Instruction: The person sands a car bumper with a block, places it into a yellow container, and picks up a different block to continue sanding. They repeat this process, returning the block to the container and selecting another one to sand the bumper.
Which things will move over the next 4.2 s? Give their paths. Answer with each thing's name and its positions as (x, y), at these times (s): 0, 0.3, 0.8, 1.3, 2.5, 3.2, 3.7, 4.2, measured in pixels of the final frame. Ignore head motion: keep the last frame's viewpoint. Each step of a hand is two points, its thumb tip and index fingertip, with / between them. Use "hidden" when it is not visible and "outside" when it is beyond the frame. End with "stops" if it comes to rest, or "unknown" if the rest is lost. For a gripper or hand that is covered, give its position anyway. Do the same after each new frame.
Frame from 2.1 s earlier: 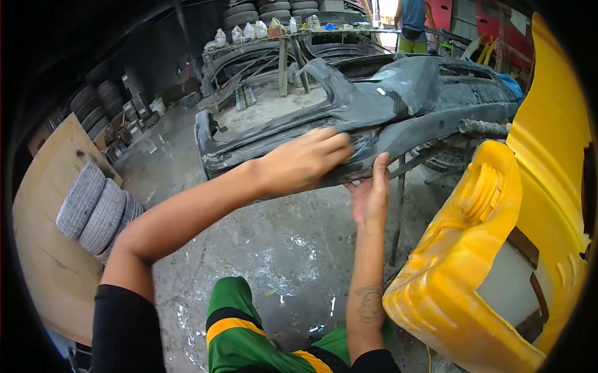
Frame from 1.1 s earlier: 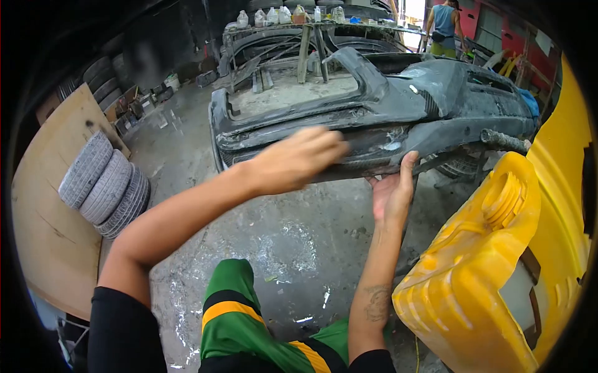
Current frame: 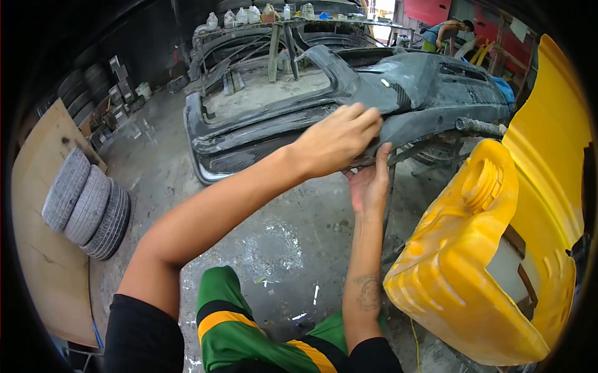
small grey sanding block: hidden hidden (322, 136) (250, 160) (245, 246) (297, 266) (299, 256) (554, 156)
dark sandpaper piece: hidden hidden hidden hidden (248, 250) (299, 270) (302, 260) (549, 170)
left hand: (358, 141)/(372, 126) (365, 139)/(382, 121) (290, 155)/(315, 134) (242, 162)/(252, 148) (244, 251)/(243, 235) (297, 263)/(297, 255) (301, 253)/(302, 242) (561, 137)/(562, 104)

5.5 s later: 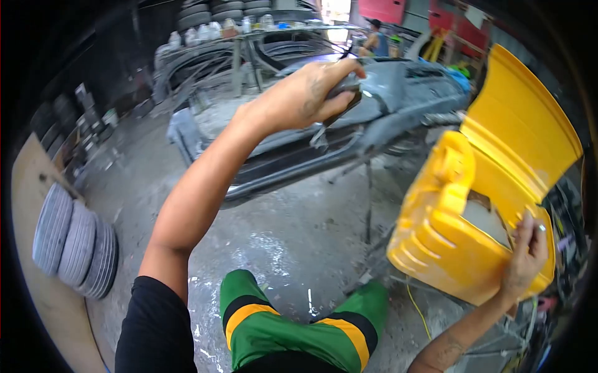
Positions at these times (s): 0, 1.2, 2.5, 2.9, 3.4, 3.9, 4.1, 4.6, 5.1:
small grey sanding block: (344, 93) (284, 257) (291, 274) (292, 272) (293, 274) (279, 268) (236, 241) (232, 183) (257, 181)
dark sandpaper piece: (343, 104) (302, 258) (300, 282) (301, 279) (297, 281) (282, 273) (236, 246) hidden hidden
left hand: (352, 95)/(362, 76) (281, 243)/(290, 245) (293, 267)/(298, 261) (294, 268)/(297, 260) (297, 269)/(299, 259) (278, 264)/(279, 263) (236, 241)/(236, 240) (231, 189)/(233, 171) (243, 192)/(251, 177)
right hand: (525, 219)/(522, 221) (312, 255)/(312, 251) (302, 275)/(302, 267) (304, 273)/(310, 269) (299, 281)/(304, 272) (285, 276)/(292, 262) (295, 235)/(303, 223) (304, 169)/(289, 166) (297, 181)/(298, 169)

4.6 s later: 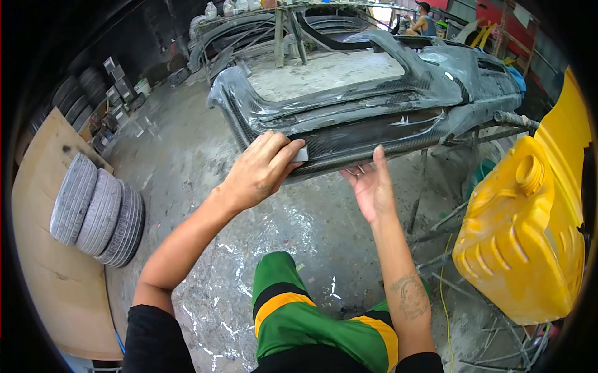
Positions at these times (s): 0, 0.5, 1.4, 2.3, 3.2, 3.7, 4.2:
small grey sanding block: (298, 154) (328, 154) (344, 146) (352, 152) (344, 157) (360, 150) (355, 154)
left hand: (295, 162)/(302, 139) (310, 166)/(322, 149) (328, 160)/(345, 141) (337, 165)/(350, 143) (331, 169)/(348, 149) (344, 168)/(363, 147) (337, 167)/(358, 148)
right hand: (384, 147)/(360, 141) (374, 160)/(372, 146) (376, 158)/(373, 147) (378, 160)/(373, 146) (379, 163)/(373, 147) stops

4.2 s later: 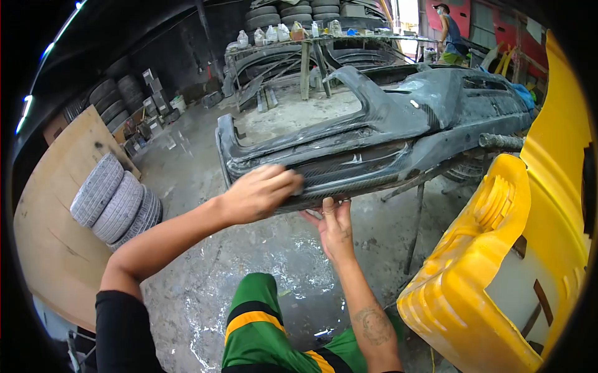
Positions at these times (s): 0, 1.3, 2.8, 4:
small grey sanding block: (298, 186) hidden (346, 175) (352, 166)
left hand: (282, 197)/(299, 181) (305, 196)/(319, 174) (337, 186)/(347, 167) (335, 190)/(343, 171)

